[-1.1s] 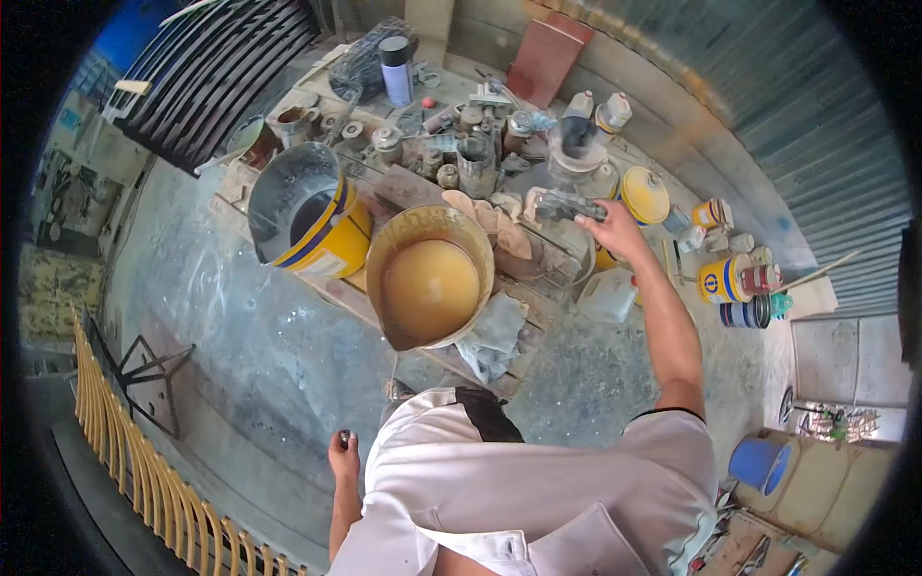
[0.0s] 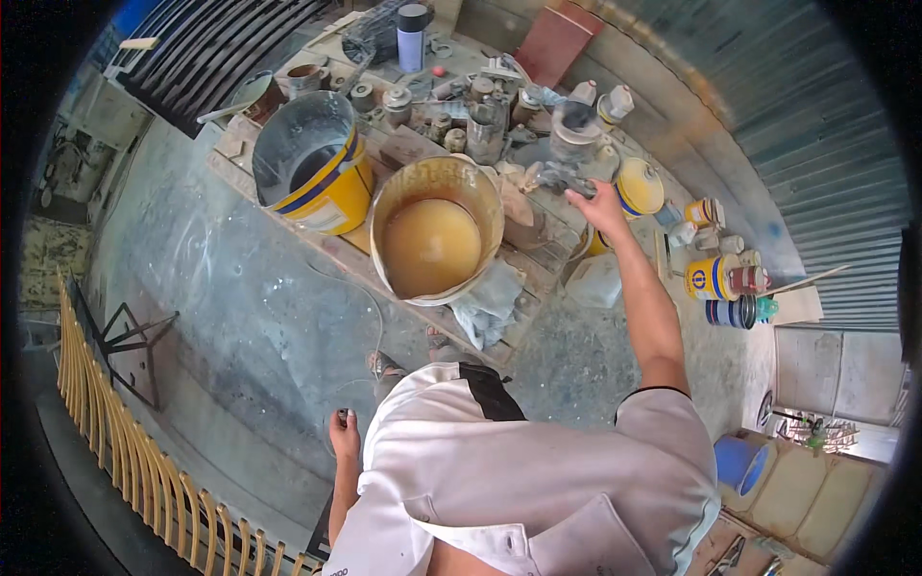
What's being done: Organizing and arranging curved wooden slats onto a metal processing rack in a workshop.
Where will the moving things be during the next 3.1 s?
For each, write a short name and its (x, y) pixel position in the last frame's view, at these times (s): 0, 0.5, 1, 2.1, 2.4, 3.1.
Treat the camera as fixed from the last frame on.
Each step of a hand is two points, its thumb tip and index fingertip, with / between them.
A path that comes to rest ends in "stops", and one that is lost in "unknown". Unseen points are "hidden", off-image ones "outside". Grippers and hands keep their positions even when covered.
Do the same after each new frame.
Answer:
paint spray gun with cup: (566, 168) (556, 173) (584, 172) (529, 172) (529, 176) (542, 175)
small metal nozzle cap: (343, 418) (354, 421) (479, 375) (493, 201) (543, 275) (511, 289)
crumpled beige cloth: (511, 200) (511, 200) (511, 200) (489, 182) (500, 191) (500, 191)
left hand: (351, 411)/(350, 414) (363, 417)/(363, 421) (497, 379)/(491, 363) (507, 197)/(490, 192) (554, 270)/(543, 271) (524, 284)/(512, 283)
right hand: (566, 193)/(572, 185) (564, 191)/(568, 183) (591, 198)/(592, 189) (544, 194)/(541, 184) (541, 197)/(536, 186) (562, 188)/(564, 168)

